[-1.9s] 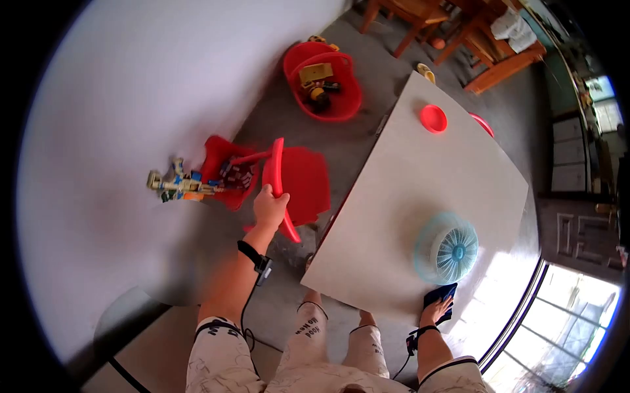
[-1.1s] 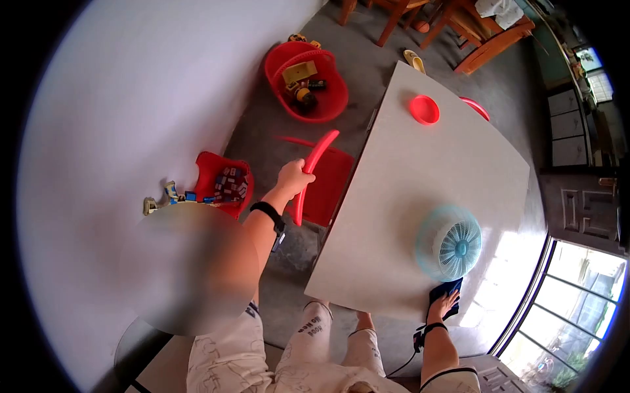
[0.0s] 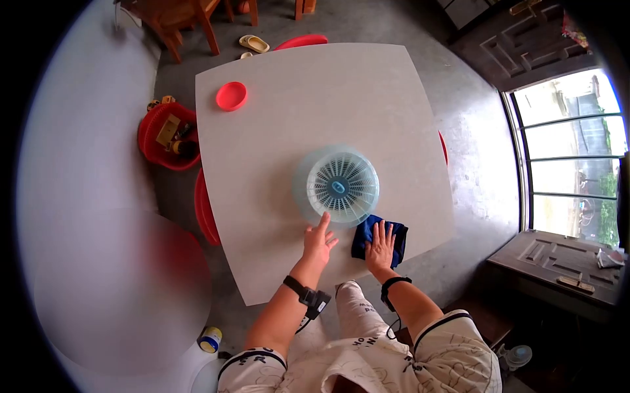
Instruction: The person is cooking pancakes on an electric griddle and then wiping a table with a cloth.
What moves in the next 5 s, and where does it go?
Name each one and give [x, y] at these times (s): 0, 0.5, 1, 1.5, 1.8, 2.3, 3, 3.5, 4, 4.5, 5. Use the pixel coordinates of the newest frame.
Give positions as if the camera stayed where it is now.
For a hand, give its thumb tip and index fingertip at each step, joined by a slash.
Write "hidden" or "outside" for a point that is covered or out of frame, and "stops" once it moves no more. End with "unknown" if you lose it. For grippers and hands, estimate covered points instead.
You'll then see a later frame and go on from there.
dark blue cloth: [379, 241] [385, 230] [405, 137] [361, 246] [415, 181] [268, 274] [300, 215] [337, 170] [342, 186] [313, 214] [301, 251]
light blue mesh food cover: [338, 186] [331, 149] [332, 111] [333, 120] stops
left hand: [326, 213]/[321, 220] [318, 169]/[319, 170] [301, 125]/[304, 128] [300, 138]/[283, 143] [254, 208]/[241, 205] [214, 295]/[208, 292] [223, 295]/[218, 291] [255, 294]/[242, 287] [257, 293]/[240, 285] [262, 293]/[241, 283] [265, 292]/[240, 282]
right hand: [367, 240]/[377, 222] [370, 233]/[377, 211] [390, 136]/[399, 121] [357, 258]/[345, 245] [401, 178]/[413, 164] [261, 279]/[251, 271] [299, 239]/[292, 222] [331, 183]/[329, 171] [343, 200]/[336, 193] [321, 229]/[309, 221] [310, 259]/[295, 254]

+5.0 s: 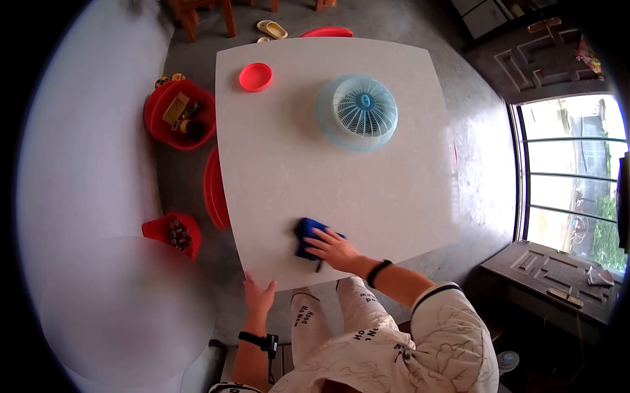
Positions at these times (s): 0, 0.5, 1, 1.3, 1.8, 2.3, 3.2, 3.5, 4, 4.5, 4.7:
dark blue cloth: [317, 240] [277, 131] [289, 267] [291, 168] [329, 260] [396, 240] [429, 228] [449, 184] [387, 185] [242, 193] [225, 141]
left hand: [275, 280]/[247, 269] [275, 284]/[247, 274] [253, 292]/[246, 279] [257, 297]/[253, 285] [257, 287]/[248, 273] [316, 262]/[287, 242] [317, 254]/[280, 232] [327, 252]/[286, 233] [301, 247]/[268, 231] [278, 254]/[241, 228] [278, 254]/[242, 228]
right hand: [324, 249]/[309, 243] [278, 153]/[273, 125] [304, 271]/[286, 267] [289, 191]/[283, 172] [338, 275]/[328, 263] [400, 251]/[402, 237] [432, 242]/[433, 229] [436, 195]/[438, 183] [391, 199]/[393, 178] [250, 194]/[232, 184] [236, 141]/[225, 128]

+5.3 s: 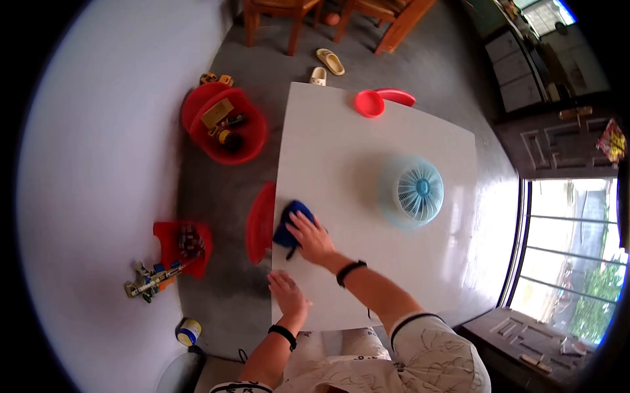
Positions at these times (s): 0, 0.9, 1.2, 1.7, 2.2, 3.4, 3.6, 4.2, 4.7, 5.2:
dark blue cloth: [293, 224] [406, 254] [405, 251] [404, 249] [407, 292] outside outside outside outside outside
small red bowl: [369, 103] [369, 103] [369, 103] [356, 134] [335, 201] stops
left hand: [310, 299]/[283, 271] [315, 251]/[299, 228] [363, 153]/[359, 134] [352, 163]/[348, 149] [332, 260]/[340, 240] [432, 339]/[437, 326] [439, 314]/[443, 300] [466, 359]/[472, 350] [471, 373]/[477, 364] [474, 369]/[478, 361]
right hand: [301, 242]/[291, 221] [389, 257]/[408, 248] [389, 255]/[407, 245] [386, 256]/[408, 244] [399, 303]/[408, 293] outside outside outside outside outside

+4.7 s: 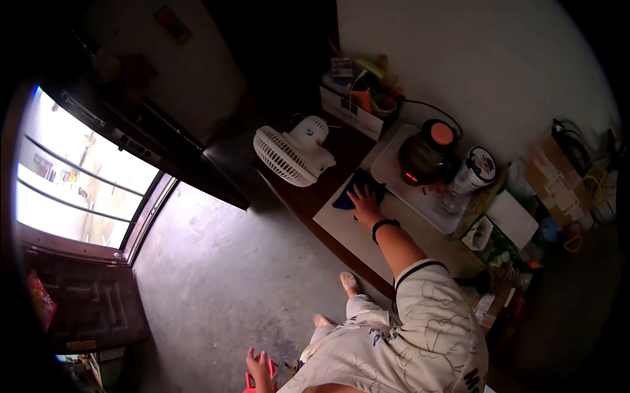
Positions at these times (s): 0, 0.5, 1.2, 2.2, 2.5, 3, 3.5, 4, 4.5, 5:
dark blue cloth: [358, 192] [358, 257] [338, 238] hidden hidden hidden hidden hidden hidden hidden
left hand: [263, 350]/[250, 345] [254, 329]/[244, 323] [228, 339]/[220, 335] [201, 376]/[207, 382] [200, 384]/[209, 390] [178, 384]/[185, 390] [175, 387]/[182, 392] outside outside outside
right hand: [352, 210]/[348, 191] [360, 273]/[349, 265] [331, 243]/[327, 224] unknown

